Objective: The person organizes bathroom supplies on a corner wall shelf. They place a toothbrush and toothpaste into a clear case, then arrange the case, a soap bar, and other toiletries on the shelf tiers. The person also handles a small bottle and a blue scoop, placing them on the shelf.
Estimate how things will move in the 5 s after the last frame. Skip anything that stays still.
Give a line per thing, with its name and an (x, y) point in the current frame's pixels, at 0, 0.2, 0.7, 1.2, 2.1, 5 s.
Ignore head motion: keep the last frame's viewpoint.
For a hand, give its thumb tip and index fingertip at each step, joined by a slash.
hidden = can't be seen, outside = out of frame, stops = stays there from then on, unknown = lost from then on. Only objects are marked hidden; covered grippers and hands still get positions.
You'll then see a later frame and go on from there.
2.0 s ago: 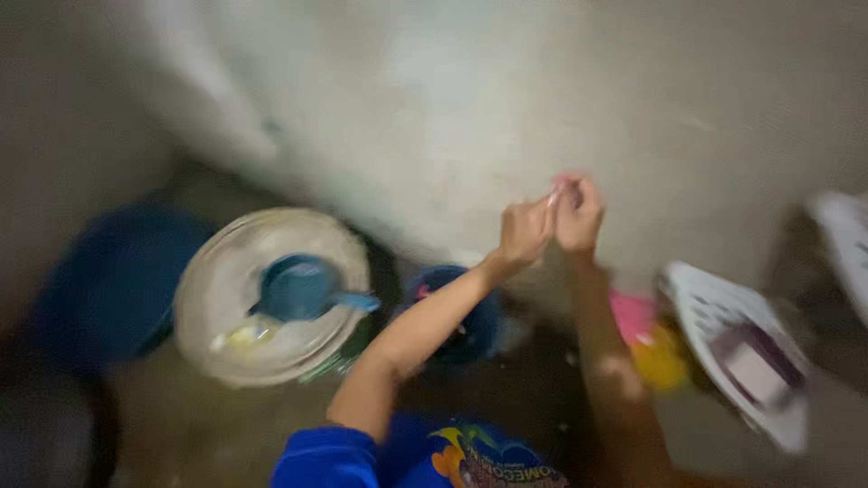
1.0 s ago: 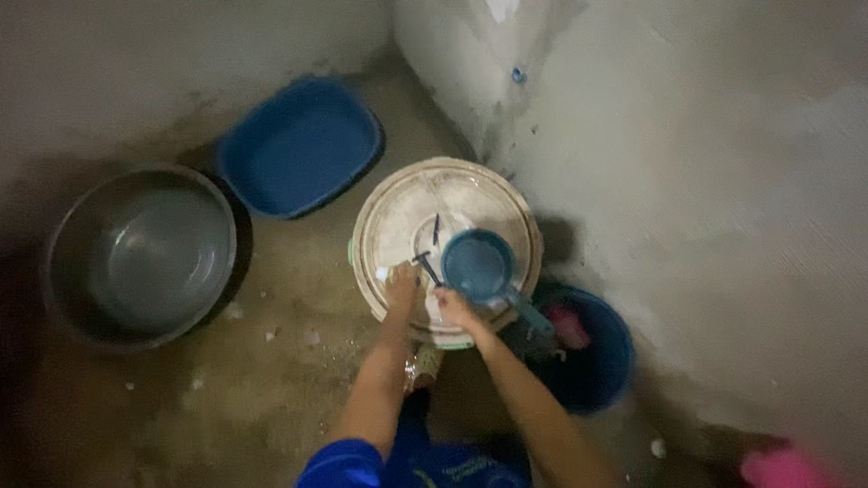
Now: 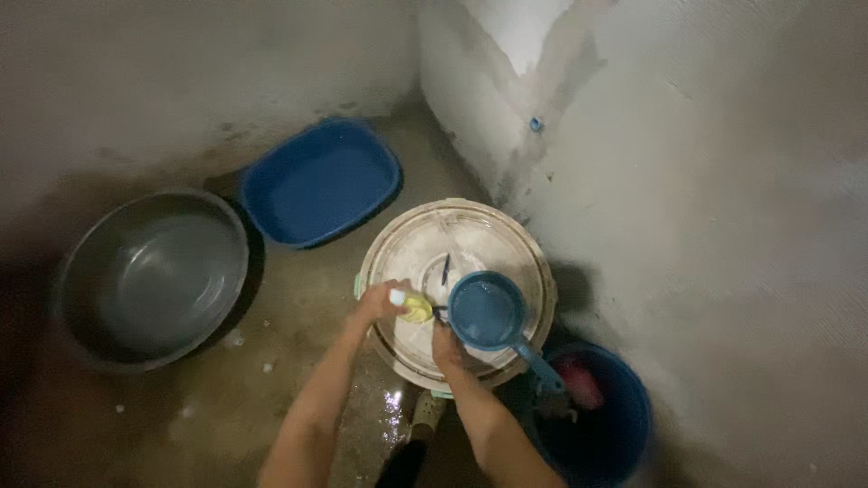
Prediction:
small yellow bottle with white cap: (412, 306) (412, 292) (507, 281) outside hidden hidden
black razor: (439, 314) (446, 317) (478, 305) outside hidden hidden
left hand: (405, 311)/(402, 286) (408, 286)/(402, 276) (478, 235)/(482, 240) outside/(855, 463) unknown
right hand: (438, 326)/(436, 324) (445, 335)/(448, 326) (485, 310)/(482, 306) outside unknown

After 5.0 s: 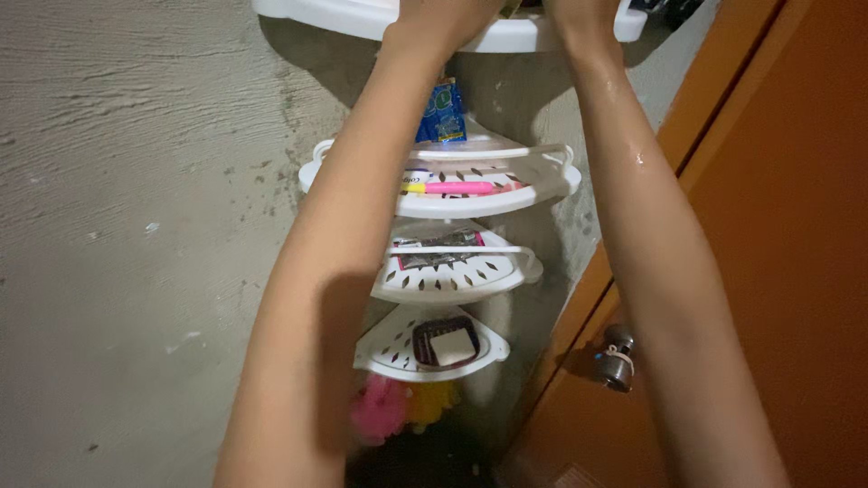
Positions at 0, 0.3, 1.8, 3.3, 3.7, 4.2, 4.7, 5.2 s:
black razor: hidden hidden (444, 231) (423, 240) stops
silver foil sachet: (439, 249) (439, 249) (449, 275) (443, 275) (442, 275) (451, 265) (460, 250) (467, 244)
right hand: outside/(541, 6) (542, 56)/(550, 55) (450, 243)/(448, 229) (482, 277)/(483, 275) (480, 276)/(479, 270) (488, 246)/(491, 239) (476, 234)/(474, 217) (486, 237)/(485, 231)

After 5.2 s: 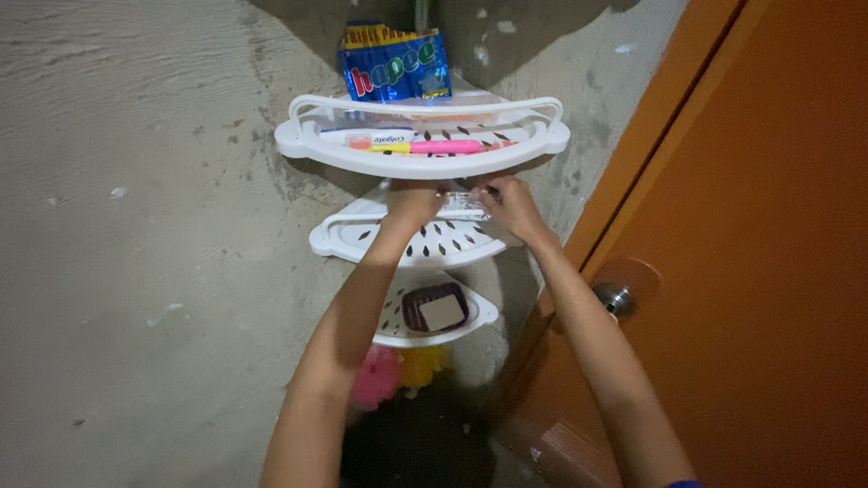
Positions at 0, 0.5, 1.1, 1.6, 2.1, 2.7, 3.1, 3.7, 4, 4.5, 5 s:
silver foil sachet: (461, 205) (449, 199) (445, 191) (413, 199) (409, 206) (412, 208) (409, 207) (409, 213) hidden hidden hidden
left hand: (446, 198)/(445, 190) (424, 181)/(420, 165) (404, 197)/(396, 167) (385, 190)/(386, 172) (396, 206)/(387, 195) (408, 211)/(399, 200) (413, 214)/(402, 203) (419, 229)/(409, 202) (441, 223)/(425, 190) (487, 236)/(483, 222) (506, 180)/(509, 170)
right hand: (481, 196)/(479, 190) (483, 192)/(480, 176) (486, 166)/(492, 156) (427, 187)/(430, 173) (423, 205)/(422, 195) (419, 208)/(420, 197) (417, 210)/(420, 201) (418, 217)/(417, 208) (443, 211)/(448, 198) (535, 222)/(534, 219) (564, 172)/(567, 166)

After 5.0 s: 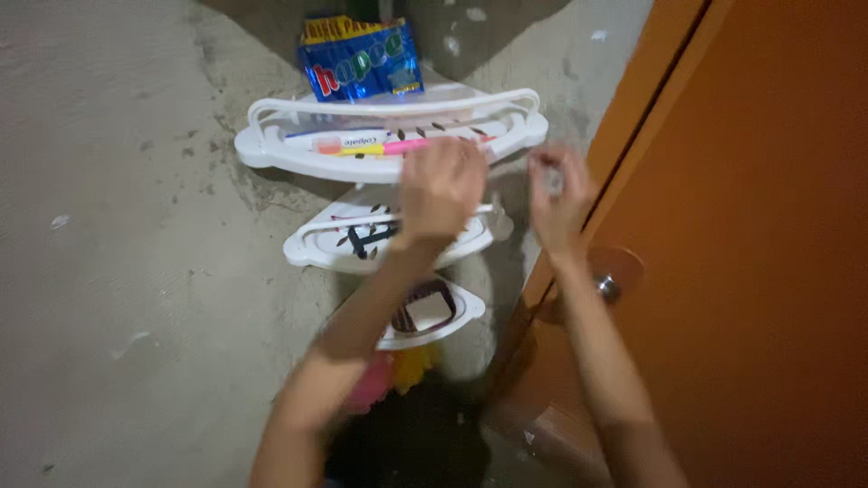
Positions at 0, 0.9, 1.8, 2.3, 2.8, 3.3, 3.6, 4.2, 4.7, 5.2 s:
blue Hapee toothpaste packet: (359, 60) (369, 59) (311, 76) (304, 81) (302, 65) (302, 65) (302, 65) (310, 63) (315, 71) (309, 65)
clear plastic toothbrush case: (389, 111) (389, 111) (389, 111) (389, 111) (378, 123) (390, 93) (398, 96) (394, 87) (400, 106) (384, 113)
left hand: (478, 170)/(480, 161) (332, 78)/(330, 65) (268, 98)/(228, 31) (267, 80)/(230, 35) (362, 147)/(359, 119) (365, 142)/(340, 119) (385, 87)/(360, 92) (368, 30)/outside (355, 10)/outside (354, 51)/(345, 34)
right hand: (535, 159)/(537, 153) (421, 109)/(405, 88) (368, 78)/(369, 67) (388, 81)/(373, 61) (426, 117)/(413, 99) (458, 96)/(452, 69) (462, 103)/(457, 83) (448, 97)/(457, 79) (422, 101)/(406, 88) (381, 94)/(391, 84)

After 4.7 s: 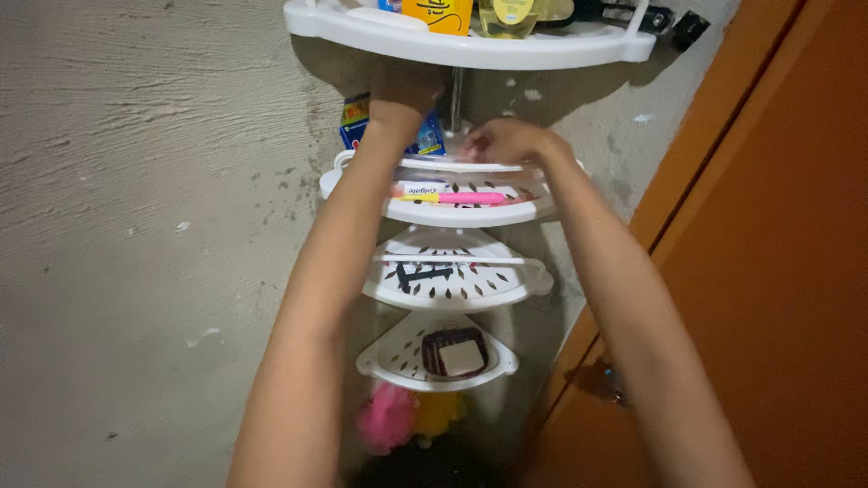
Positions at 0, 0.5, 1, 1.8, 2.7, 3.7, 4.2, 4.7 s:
blue Hapee toothpaste packet: (391, 129) (388, 125) (389, 133) (389, 133) (381, 142) (410, 150) stops
clear plastic toothbrush case: (458, 164) (444, 168) (427, 167) (423, 166) (449, 166) (455, 155) (443, 166) (432, 160)
small white Colgate toothpaste tube: (420, 188) (420, 188) (420, 188) (440, 187) (469, 178) (470, 161) hidden hidden
pink and yellow toothbrush: (448, 198) (448, 198) (448, 198) (487, 199) stops
left hand: (431, 85)/(432, 59) (427, 117)/(422, 103) (381, 204)/(370, 194) (436, 197)/(425, 204) (409, 141)/(414, 132) (434, 161)/(425, 141) (479, 164)/(472, 146) (469, 175)/(485, 138)
right hand: (478, 162)/(464, 149) (444, 153)/(453, 146) (463, 154)/(482, 176) (466, 162)/(461, 167) (496, 151)/(513, 171) (492, 168)/(495, 154) (500, 155)/(505, 146) (507, 188)/(500, 156)

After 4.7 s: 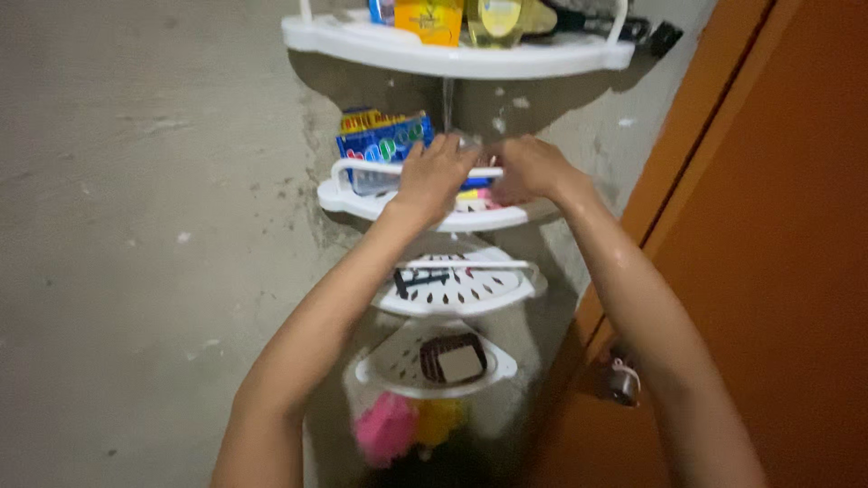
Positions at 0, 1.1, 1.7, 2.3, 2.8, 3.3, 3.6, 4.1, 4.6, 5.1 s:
small yellow bottle with white cap: (498, 15) outside outside outside outside outside outside outside outside outside
yellow-orange Silka soap box: (429, 18) outside outside outside outside outside outside outside stops
blue and white Royale packet: (381, 11) (381, 11) (381, 11) (381, 11) (381, 11) outside outside outside outside outside
left hand: (463, 186)/(476, 151) outside outside outside outside outside outside outside outside outside
right hand: (499, 198)/(491, 168) outside outside outside outside outside outside outside outside outside

